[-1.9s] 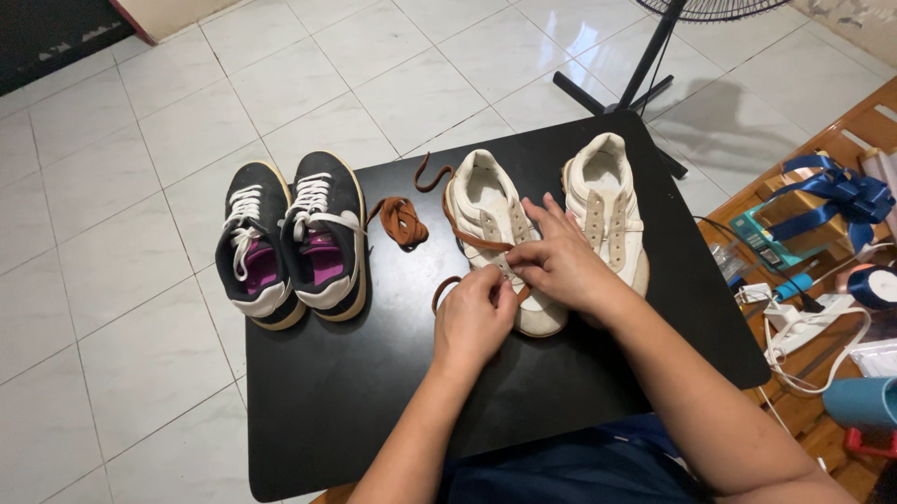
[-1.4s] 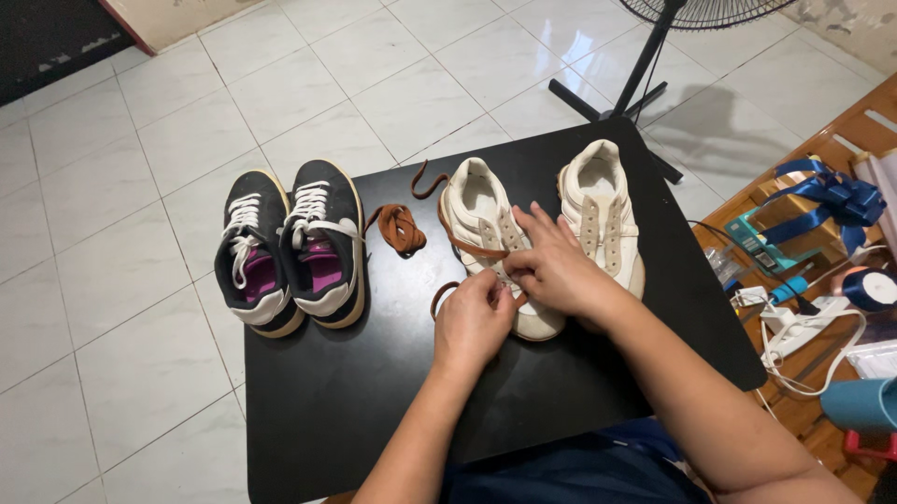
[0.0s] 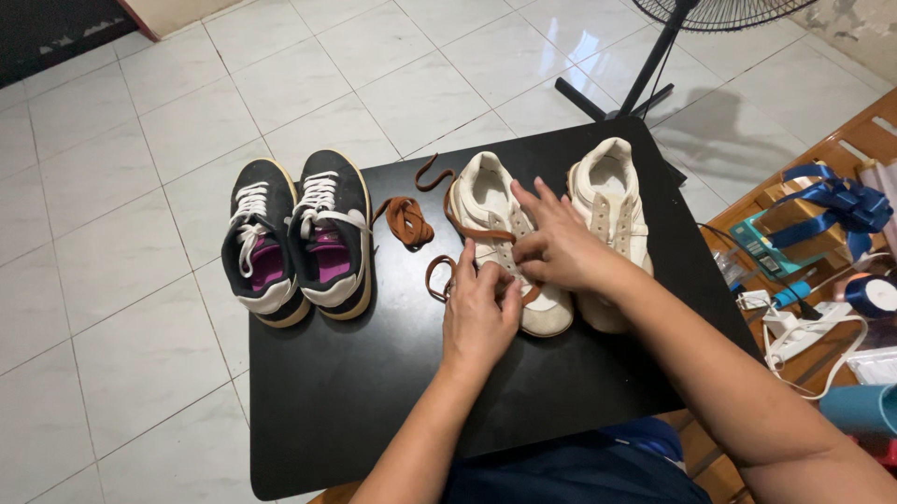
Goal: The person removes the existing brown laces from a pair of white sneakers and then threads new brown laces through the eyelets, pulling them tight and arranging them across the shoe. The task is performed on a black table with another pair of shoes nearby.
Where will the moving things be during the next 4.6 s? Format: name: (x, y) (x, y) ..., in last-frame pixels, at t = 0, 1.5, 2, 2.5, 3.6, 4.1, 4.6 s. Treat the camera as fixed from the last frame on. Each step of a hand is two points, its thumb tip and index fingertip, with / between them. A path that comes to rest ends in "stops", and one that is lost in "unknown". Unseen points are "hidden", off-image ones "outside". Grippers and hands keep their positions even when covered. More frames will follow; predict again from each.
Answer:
white sneaker: (505, 244) (513, 246) (521, 249) stops
brown shoelace: (493, 238) (532, 237) (527, 249) (519, 236) (521, 237) (514, 238) (505, 241)
left hand: (518, 287)/(503, 280) (513, 298)/(493, 267) (470, 261)/(467, 260) (528, 310)/(475, 247) (502, 296)/(480, 254) (519, 310)/(477, 255) (519, 313)/(478, 256)
right hand: (523, 274)/(518, 264) (632, 28)/(633, 26) (566, 223)/(552, 202) (543, 208)/(541, 200) (532, 256)/(539, 237) (526, 261)/(533, 250) (528, 267)/(519, 249)

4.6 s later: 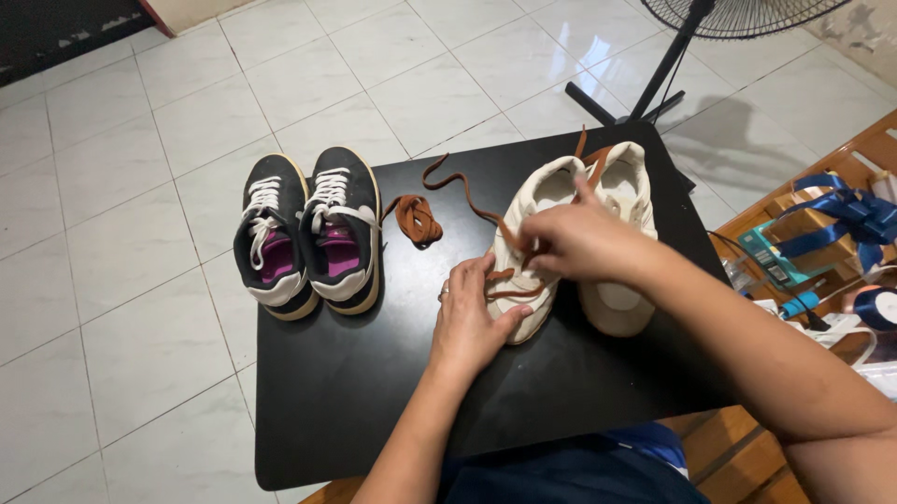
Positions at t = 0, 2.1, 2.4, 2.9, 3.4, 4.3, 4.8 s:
brown shoelace: (514, 241) (580, 195) (570, 212) (550, 234) (547, 243) (563, 223) (561, 218)
left hand: (526, 312)/(487, 254) (549, 209)/(543, 211) (532, 203)/(526, 197) (547, 193)/(542, 184) (543, 146)/(536, 141) (540, 186)/(553, 193) (560, 233)/(545, 217)
right hand: (537, 267)/(528, 248) outside (666, 33)/(657, 26) (566, 250)/(563, 229) (577, 266)/(579, 251) (548, 243)/(556, 238) (562, 211)/(556, 209)

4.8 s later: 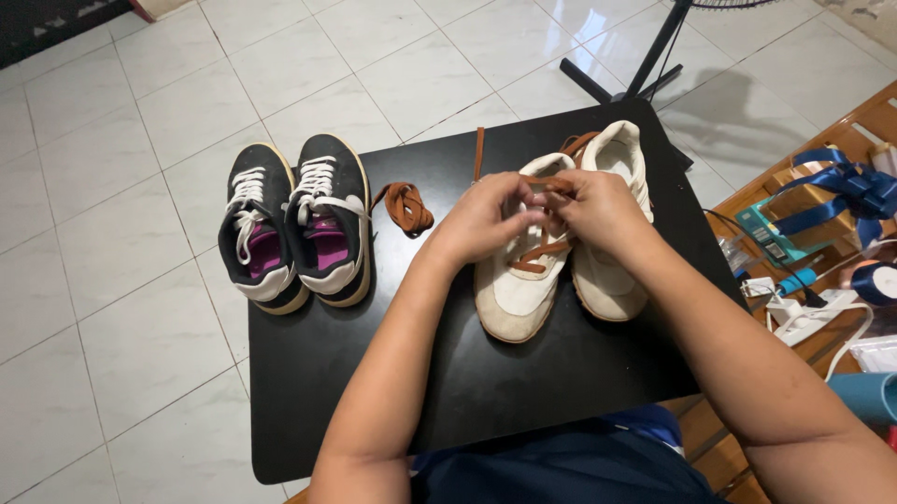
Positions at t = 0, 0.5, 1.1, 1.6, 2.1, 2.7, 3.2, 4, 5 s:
brown shoelace: (544, 203) (542, 192) (524, 230) (531, 163) (574, 169) (556, 204) (555, 185) (529, 161) (538, 190)
left hand: (542, 219)/(527, 202) (557, 274)/(550, 248) (541, 167)/(553, 172) (529, 210)/(535, 220) (559, 265)/(562, 273) (544, 172)/(538, 177) (534, 206)/(542, 205) (504, 66)/(488, 108) (545, 208)/(550, 210)
right hand: (544, 197)/(539, 195) (550, 200)/(548, 199) (550, 223)/(549, 215) (536, 147)/(534, 169) (570, 62)/(560, 95) (537, 123)/(525, 142) (561, 104)/(550, 138) (529, 170)/(521, 191) (559, 107)/(546, 134)

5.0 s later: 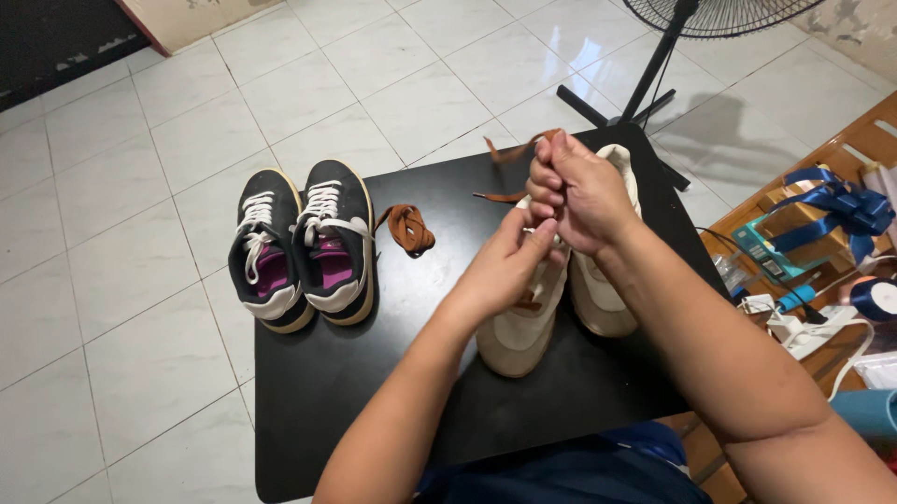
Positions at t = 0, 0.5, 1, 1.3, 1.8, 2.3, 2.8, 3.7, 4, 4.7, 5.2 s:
brown shoelace: (544, 210) (569, 229) (583, 251) (589, 251) (589, 251) (575, 277) (522, 303) (528, 267) (538, 260) (524, 254) (512, 254)
left hand: (550, 228)/(555, 230) (563, 250)/(569, 249) (581, 330)/(567, 340) (587, 358)/(568, 360) (578, 284)/(574, 274) (569, 202)/(552, 172) (290, 89)/(290, 100) (511, 293)/(510, 260) (536, 267)/(536, 246) (522, 266)/(537, 240) (512, 299)/(512, 286)
right hand: (563, 131)/(550, 157) (583, 120)/(570, 143) (600, 95)/(585, 120) (606, 84)/(585, 110) (581, 125)/(565, 148) (560, 159)/(528, 164) (694, 92)/(672, 93) (549, 257)/(555, 248) (547, 197)/(554, 186) (543, 285)/(550, 262) (534, 287)/(542, 274)

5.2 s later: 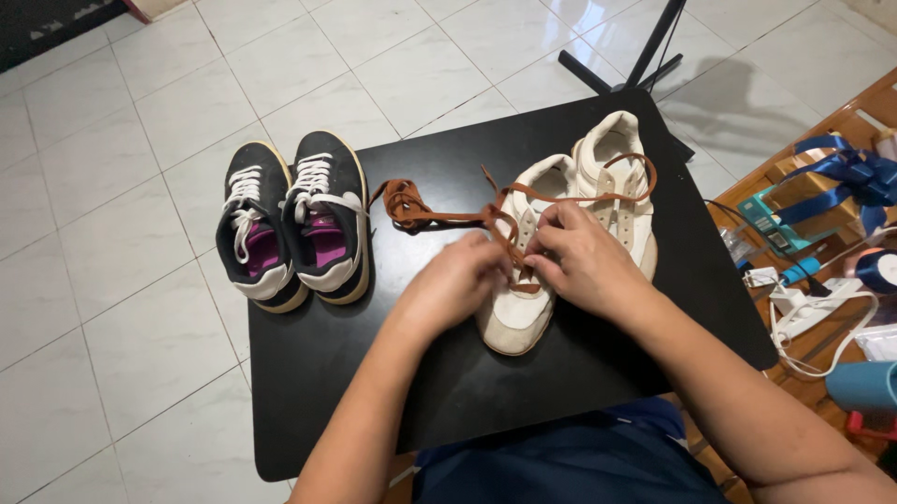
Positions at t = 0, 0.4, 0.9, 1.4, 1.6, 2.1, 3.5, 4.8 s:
brown shoelace: (505, 231) (506, 233) (507, 229) (506, 232) (505, 237) (504, 237) (516, 229) (547, 194)
left hand: (504, 278)/(504, 265) (513, 287)/(513, 272) (502, 283)/(513, 269) (529, 306)/(514, 270) (529, 307)/(499, 268) (528, 308)/(501, 273) (518, 242)/(516, 231) (522, 268)/(519, 269)
right hand: (528, 265)/(535, 251) (526, 280)/(534, 260) (526, 279)/(535, 265) (530, 271)/(534, 261) (528, 277)/(534, 265) (530, 260)/(537, 254) (519, 259)/(530, 250) (565, 112)/(555, 136)

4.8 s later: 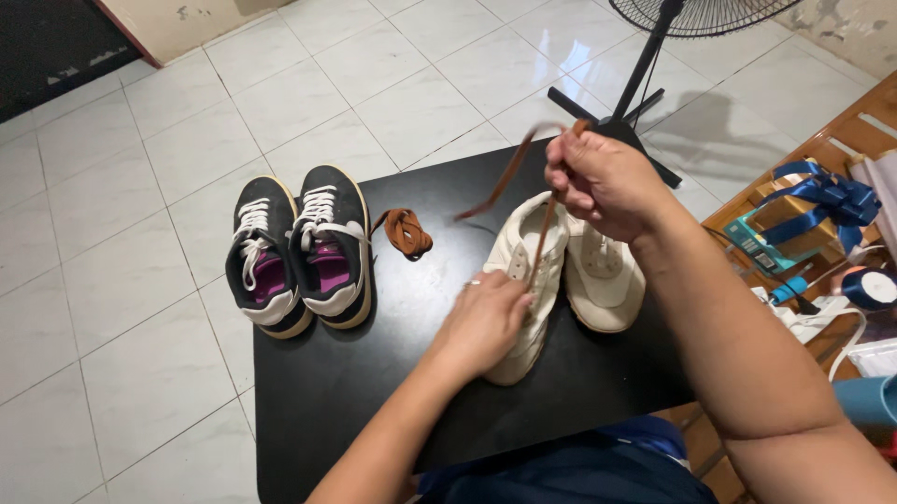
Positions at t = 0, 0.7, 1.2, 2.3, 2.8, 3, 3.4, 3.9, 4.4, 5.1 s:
brown shoelace: (547, 217) (546, 216) (563, 224) (513, 228) (525, 282) (526, 279) (548, 253) (528, 248) stops
left hand: (524, 288)/(521, 289) (546, 293)/(536, 282) (559, 283)/(549, 286) (424, 119)/(430, 128) (339, 66)/(362, 61) (422, 82)/(444, 72) (535, 215)/(522, 188) (534, 261)/(529, 259) (531, 202)/(540, 205) (512, 316)/(513, 305)
right hand: (561, 141)/(553, 163) (571, 134)/(563, 163) (576, 129)/(562, 155) (774, 22)/(743, 36) (845, 19)/(808, 51) (773, 17)/(748, 57) (579, 94)/(577, 56) (553, 289)/(541, 279) (526, 288)/(528, 298) (533, 259)/(535, 265)

